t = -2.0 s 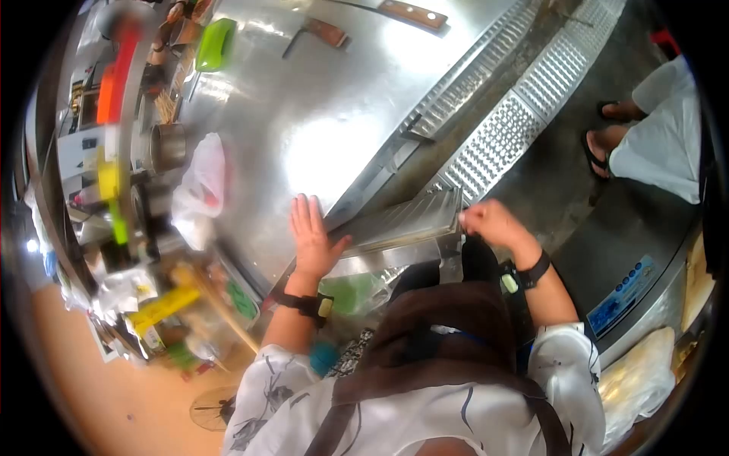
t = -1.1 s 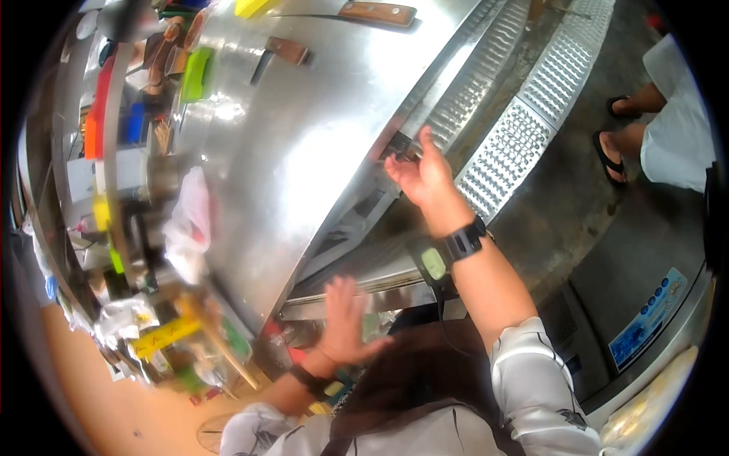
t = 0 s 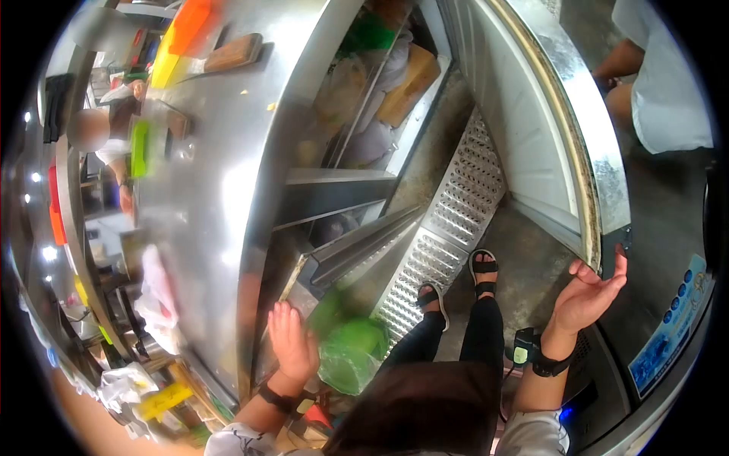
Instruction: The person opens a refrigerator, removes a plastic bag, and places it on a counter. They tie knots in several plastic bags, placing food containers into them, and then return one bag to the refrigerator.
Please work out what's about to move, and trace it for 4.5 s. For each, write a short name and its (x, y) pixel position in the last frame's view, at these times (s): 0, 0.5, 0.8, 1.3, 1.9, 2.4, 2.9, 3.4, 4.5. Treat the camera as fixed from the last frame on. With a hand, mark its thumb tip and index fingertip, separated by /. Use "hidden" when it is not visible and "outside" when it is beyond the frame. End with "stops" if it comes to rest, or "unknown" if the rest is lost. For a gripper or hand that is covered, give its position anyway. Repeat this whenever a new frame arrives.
steel refrigerator door: (336, 268) (371, 321) (359, 318) (305, 352) (278, 373) (271, 373) (268, 397) (209, 414) hidden
steel refrigerator door: (547, 125) (533, 76) stops
clear plastic bag of meat packs: hidden hidden hidden hidden hidden hidden (357, 295) (119, 348) (204, 221)
left hand: (307, 331)/(295, 306) (356, 396)/(360, 386) (353, 391)/(356, 378) (364, 411)/(358, 390) (336, 397)/(331, 385) (322, 388)/(318, 380) (325, 413)/(317, 402) (259, 412)/(254, 396) (140, 306)/(129, 297)
right hand: (621, 279)/(615, 244) (530, 257)/(547, 231) (461, 241)/(462, 218) (365, 282)/(366, 262) (365, 232)/(365, 223) (364, 247)/(367, 239) (321, 374)/(315, 366) unknown

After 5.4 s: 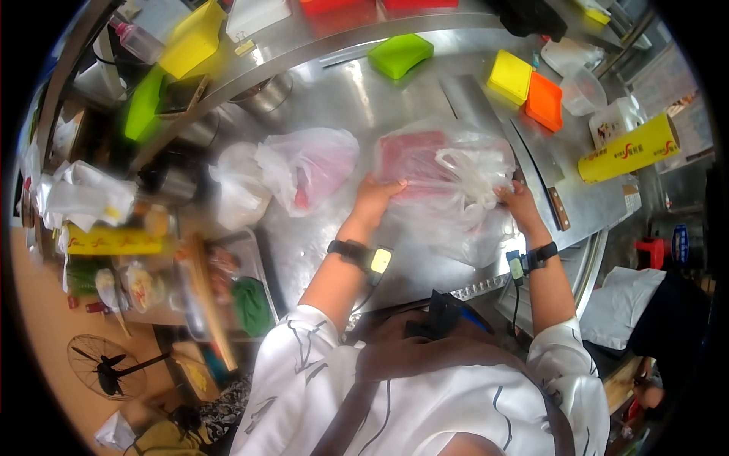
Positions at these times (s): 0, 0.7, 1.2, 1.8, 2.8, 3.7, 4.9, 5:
steel refrigerator door: hidden hidden hidden (473, 310) (418, 298) (381, 352) (362, 352) (366, 352)
clear plastic bag of meat packs: (444, 182) (442, 168) (462, 149) (472, 150) stops
large white bag with yellow logo: hidden hidden hidden hidden hidden hidden (398, 307) (409, 326)
left hand: (405, 179)/(393, 172) (410, 169)/(389, 164) (415, 190)/(395, 174) (409, 334)/(413, 329) (380, 331)/(381, 316) (367, 355)/(359, 339) (365, 360)/(359, 347) (365, 360)/(358, 346)
right hand: (495, 185)/(496, 180) (507, 156)/(510, 151) (509, 209)/(533, 185) (486, 282)/(488, 280) (487, 285)/(490, 276) (459, 350)/(460, 339) (401, 305)/(399, 306) (415, 321)/(413, 324)

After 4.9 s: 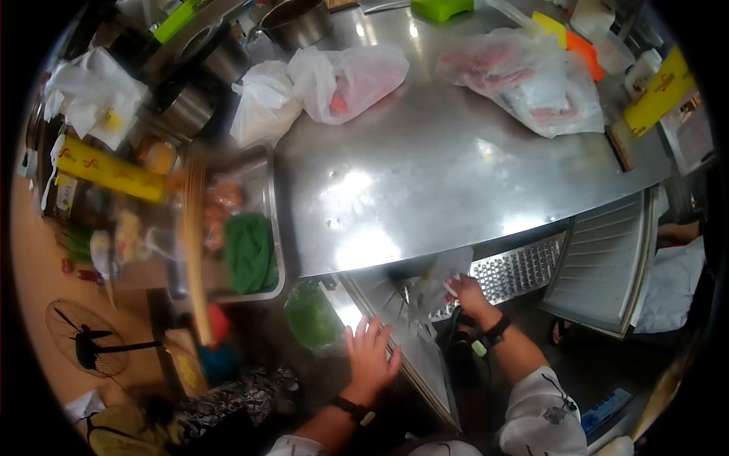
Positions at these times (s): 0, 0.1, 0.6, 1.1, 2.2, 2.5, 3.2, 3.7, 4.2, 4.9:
steel refrigerator door: (393, 336) (399, 337) (415, 350) (427, 352) hidden hidden hidden hidden hidden hidden
large white bag with yellow logo: (442, 279) (459, 302) (586, 436) (408, 122) (373, 130) (381, 133) (384, 135) (391, 117) (375, 136) (371, 163)
small knotted white bag with yellow print: hidden hidden hidden hidden hidden (382, 113) (384, 120) (387, 97) (373, 100) (391, 68)
left hand: (397, 347)/(390, 325) (398, 346)/(390, 324) (413, 337)/(391, 310) (397, 349)/(391, 324) (330, 149)/(312, 149) (369, 119)/(334, 114) (357, 129)/(333, 115) (360, 129)/(340, 99) (332, 178)/(324, 131) (344, 167)/(314, 132)
right hand: (448, 275)/(443, 278) (467, 294)/(463, 300) unknown

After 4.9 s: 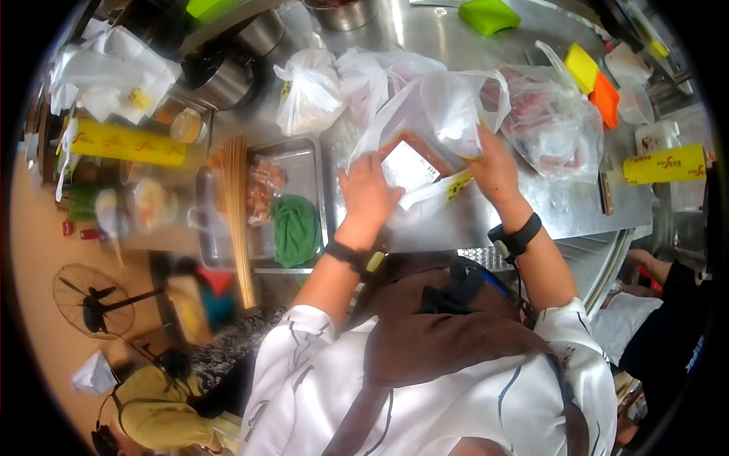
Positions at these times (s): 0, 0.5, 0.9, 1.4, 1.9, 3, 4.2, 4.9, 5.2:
large white bag with yellow logo: (421, 188) (425, 194) (428, 205) (430, 207) (439, 207) (445, 204) (468, 199) (463, 202) (502, 227)
small knotted white bag with yellow print: (453, 112) (455, 118) (453, 116) (452, 118) (457, 113) (429, 124) (429, 122) (418, 112) (449, 121)
orange-brown food container with white label: (410, 165) (420, 161) (434, 177) (435, 183) (441, 172) hidden hidden hidden hidden
left hand: (398, 185)/(377, 151) (414, 165)/(390, 138) (418, 166)/(414, 148) (420, 173)/(422, 159) (417, 188)/(415, 166) (448, 174)/(434, 163) (454, 200)/(439, 171) (440, 178)/(439, 181) (465, 196)/(459, 202)
right hand: (463, 155)/(476, 124) (480, 157)/(482, 129) (482, 158)/(482, 129) (482, 158)/(485, 126) (476, 149)/(491, 134) (469, 156)/(482, 141) (462, 155)/(475, 136) (454, 148)/(466, 131) (493, 207)/(502, 188)

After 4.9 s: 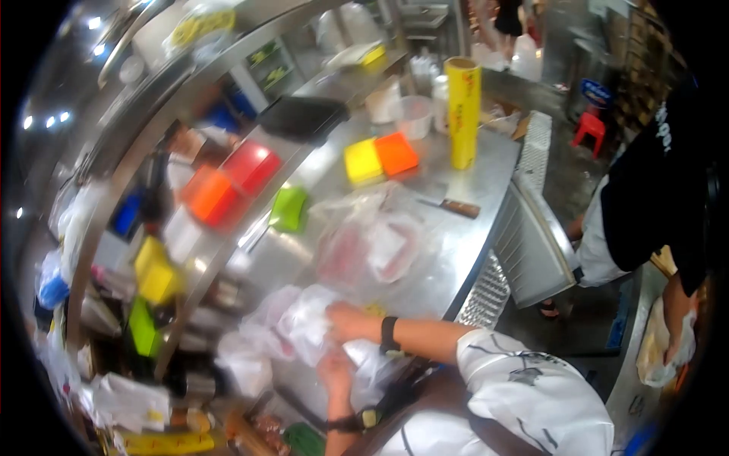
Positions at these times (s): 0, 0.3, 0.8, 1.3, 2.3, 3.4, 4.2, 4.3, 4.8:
large white bag with yellow logo: (364, 353) (370, 358) (360, 336) (368, 345) (356, 336) (353, 335) (344, 339) stops
small knotted white bag with yellow print: (310, 319) (316, 318) (332, 330) stops
orange-brown food container with white label: hidden hidden hidden (346, 293) (429, 179) stops
steel tray with skewers, food and green cloth: (285, 424) (285, 424) (285, 424) (285, 424) (285, 424) (285, 424) (285, 424) (285, 424) (269, 453)
left hand: (343, 353)/(344, 355) (340, 363)/(341, 368) (348, 363)/(333, 352) (344, 378)/(339, 378) (354, 385)/(352, 380) (347, 396)/(341, 389) (273, 401)/(258, 397) (276, 411)/(262, 408) (305, 453)/(287, 453)
right hand: (329, 333)/(328, 315) (351, 357)/(351, 340) (362, 309)/(359, 300) (365, 261)/(362, 263) (373, 275)/(371, 270) (338, 268)/(328, 255) (262, 338)/(245, 300) (260, 339)/(244, 300) (244, 317)/(241, 310)

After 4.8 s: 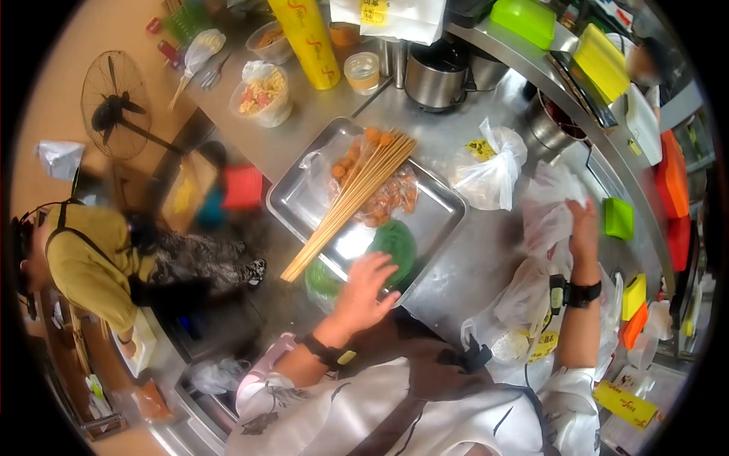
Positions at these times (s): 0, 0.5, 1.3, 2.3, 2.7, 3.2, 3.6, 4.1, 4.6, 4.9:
steel refrigerator door: hidden hidden hidden hidden hidden hidden (450, 359) (474, 368) (476, 376) (441, 384)
white plastic bag with pink-red contents: (552, 211) (432, 194) (379, 166) stops
steel tray with skewers, food and green cloth: (367, 213) (345, 207) (345, 207) (331, 187) (337, 170) (346, 176) stops
left hand: (392, 287)/(389, 262) (398, 307)/(400, 276) (376, 310)/(376, 294) (326, 242)/(325, 249) (297, 222)/(313, 222) (369, 281)/(378, 283) (398, 364)/(398, 357) (379, 384)/(378, 374) (418, 375)/(422, 365) (431, 375)/(448, 371)
right hand: (569, 201)/(570, 191) (448, 201)/(449, 170) (432, 259)/(438, 261) (396, 229)/(398, 239) (408, 217)/(406, 214) (509, 381)/(494, 366) (489, 387)/(495, 384) (521, 380)/(523, 381) (502, 399)/(497, 397) (438, 428)/(435, 427)

